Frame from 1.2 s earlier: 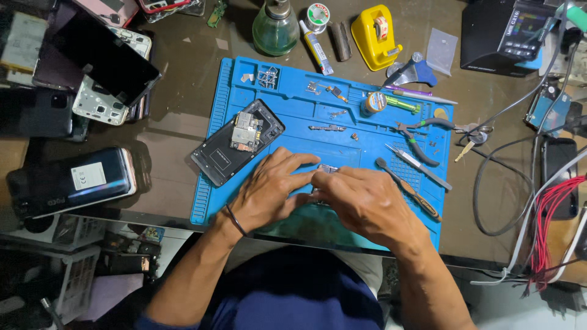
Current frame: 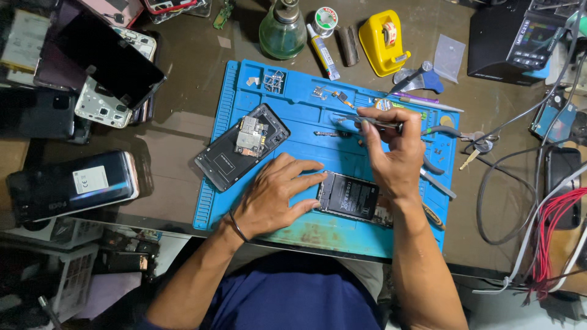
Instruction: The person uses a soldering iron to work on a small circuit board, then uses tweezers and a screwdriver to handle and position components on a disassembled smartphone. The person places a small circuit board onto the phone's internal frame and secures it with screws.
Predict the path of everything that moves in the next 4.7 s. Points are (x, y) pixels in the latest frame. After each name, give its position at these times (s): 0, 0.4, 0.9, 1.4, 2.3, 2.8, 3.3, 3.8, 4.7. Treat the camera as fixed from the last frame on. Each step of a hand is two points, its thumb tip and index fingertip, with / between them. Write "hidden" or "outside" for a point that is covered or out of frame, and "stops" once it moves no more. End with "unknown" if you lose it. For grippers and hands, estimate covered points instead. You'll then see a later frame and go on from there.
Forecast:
silver precision screwdriver: (374, 123) (391, 162) (402, 172) (384, 126) (403, 145) (391, 144) (389, 139) (394, 139) (387, 183)
left hand: (319, 202)/(325, 179) (335, 179)/(336, 155) (335, 175)/(335, 172) (327, 168)/(330, 163) (328, 168)/(320, 172) (330, 169)/(331, 165) (332, 170)/(333, 167) (332, 171)/(332, 167) (319, 163)/(325, 175)
right hand: (366, 124)/(382, 118) (390, 162)/(412, 153) (401, 173)/(420, 169) (380, 126)/(392, 124) (397, 148)/(412, 145) (388, 146)/(403, 141) (388, 141)/(401, 137) (392, 141)/(404, 138) (389, 189)/(408, 181)

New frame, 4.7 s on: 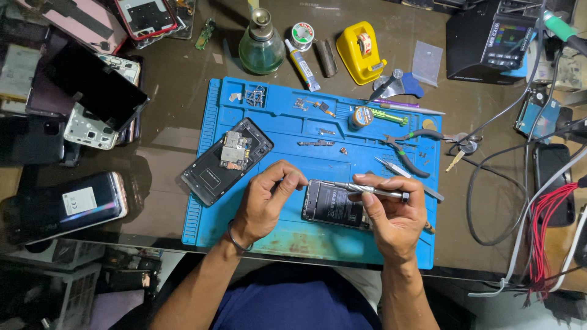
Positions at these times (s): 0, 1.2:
silver precision screwdriver: (366, 189) (359, 202)
left hand: (297, 173)/(305, 184) (305, 181)/(311, 193)
right hand: (368, 194)/(387, 186) (359, 211)/(378, 203)

